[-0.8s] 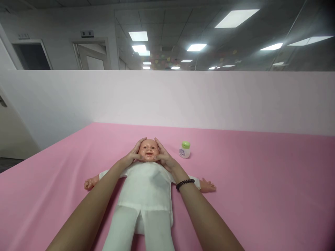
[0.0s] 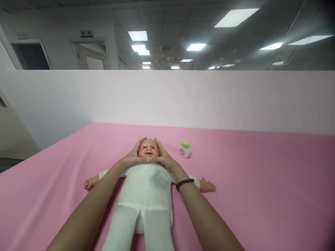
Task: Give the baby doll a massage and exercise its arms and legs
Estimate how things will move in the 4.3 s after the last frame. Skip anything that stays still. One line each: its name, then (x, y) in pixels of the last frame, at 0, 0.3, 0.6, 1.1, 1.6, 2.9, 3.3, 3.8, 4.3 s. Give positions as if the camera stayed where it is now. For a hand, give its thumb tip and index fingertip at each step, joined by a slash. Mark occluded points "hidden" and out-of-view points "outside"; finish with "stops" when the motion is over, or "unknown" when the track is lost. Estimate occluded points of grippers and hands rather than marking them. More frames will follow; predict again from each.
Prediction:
left hand: (150, 160)/(146, 138) (148, 159)/(146, 137) (145, 155)/(146, 138) (149, 160)/(146, 138) (147, 158)/(146, 138) (146, 159)/(146, 137) (149, 161)/(146, 138) (149, 160)/(146, 138) (146, 160)/(146, 138)

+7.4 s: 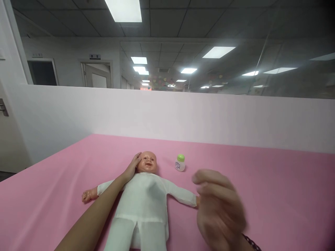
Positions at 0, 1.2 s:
right hand: (171, 188)/(169, 172) (203, 203)/(198, 194)

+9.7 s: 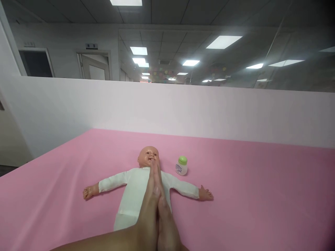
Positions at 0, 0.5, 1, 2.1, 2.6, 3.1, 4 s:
left hand: (153, 185)/(153, 165) (155, 181)/(154, 161) (157, 182)/(154, 162) outside/(178, 198) (174, 226)/(171, 196) (173, 226)/(171, 194) (170, 220)/(170, 193)
right hand: (162, 188)/(155, 167) (165, 187)/(160, 167) (161, 194)/(153, 170) (200, 205)/(194, 189) (205, 203)/(197, 191) (202, 202)/(196, 191) (207, 199)/(202, 189)

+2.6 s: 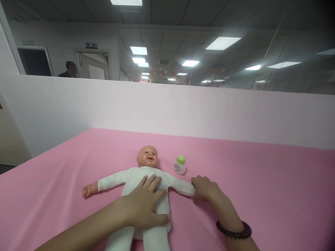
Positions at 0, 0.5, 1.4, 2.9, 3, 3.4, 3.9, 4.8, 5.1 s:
left hand: (171, 223)/(168, 194) (171, 223)/(169, 193) (168, 218)/(168, 191) (145, 196)/(148, 173) (145, 196)/(148, 174) (145, 193)/(147, 174) (141, 189)/(140, 174) (145, 191)/(145, 174) (141, 185)/(138, 173)
right hand: (202, 202)/(194, 190) (199, 200)/(194, 190) (204, 198)/(199, 188) (145, 187)/(146, 171) (144, 188)/(146, 172) (145, 188)/(145, 172) (153, 187)/(155, 174) (146, 189)/(147, 173) (152, 186)/(159, 174)

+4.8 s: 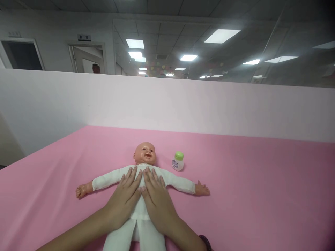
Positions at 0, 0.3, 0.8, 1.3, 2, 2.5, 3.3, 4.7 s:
left hand: (142, 189)/(142, 171) (138, 183)/(135, 171) (142, 189)/(145, 174) (141, 190)/(137, 172) (143, 196)/(147, 174) (142, 190)/(138, 173) (144, 195)/(147, 174) (144, 193)/(146, 172)
right hand: (143, 187)/(144, 170) (149, 183)/(157, 171) (144, 188)/(141, 174) (146, 185)/(151, 170) (143, 192)/(140, 175) (145, 187)/(152, 171) (143, 190)/(144, 171) (144, 186)/(145, 170)

